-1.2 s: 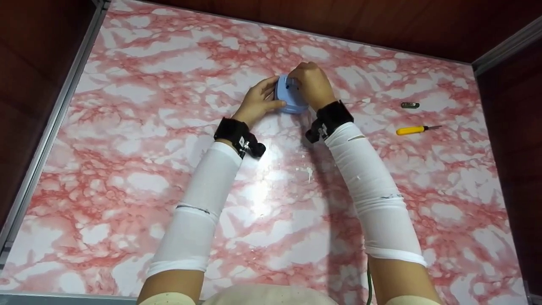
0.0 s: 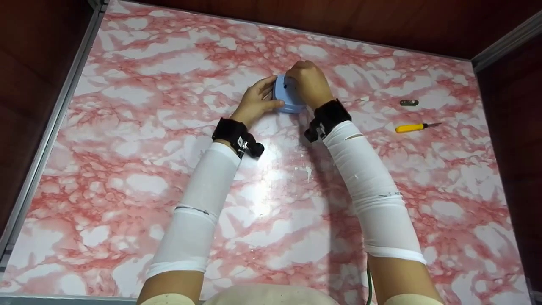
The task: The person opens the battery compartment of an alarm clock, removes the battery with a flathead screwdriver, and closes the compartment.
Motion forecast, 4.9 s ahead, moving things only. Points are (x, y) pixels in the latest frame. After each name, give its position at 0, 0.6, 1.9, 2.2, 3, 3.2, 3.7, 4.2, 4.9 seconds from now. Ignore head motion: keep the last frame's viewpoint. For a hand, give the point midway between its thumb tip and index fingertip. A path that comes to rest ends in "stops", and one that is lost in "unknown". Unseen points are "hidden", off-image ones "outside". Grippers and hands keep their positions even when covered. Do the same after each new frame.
light blue alarm clock: (289, 93) (288, 93) (290, 91) (289, 91) (292, 91) (292, 91) (292, 91) (299, 92) (291, 104)
right hand: (294, 76) (293, 78) (299, 82) (305, 81) (305, 91) (306, 90) (308, 91) (317, 89) (311, 93)

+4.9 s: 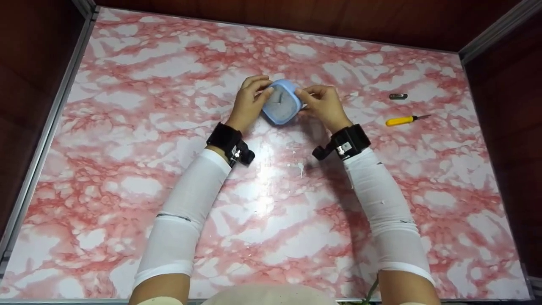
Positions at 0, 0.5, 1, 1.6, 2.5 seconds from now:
light blue alarm clock: (281, 102) (278, 96) (280, 92) stops
right hand: (300, 90) (298, 83) stops

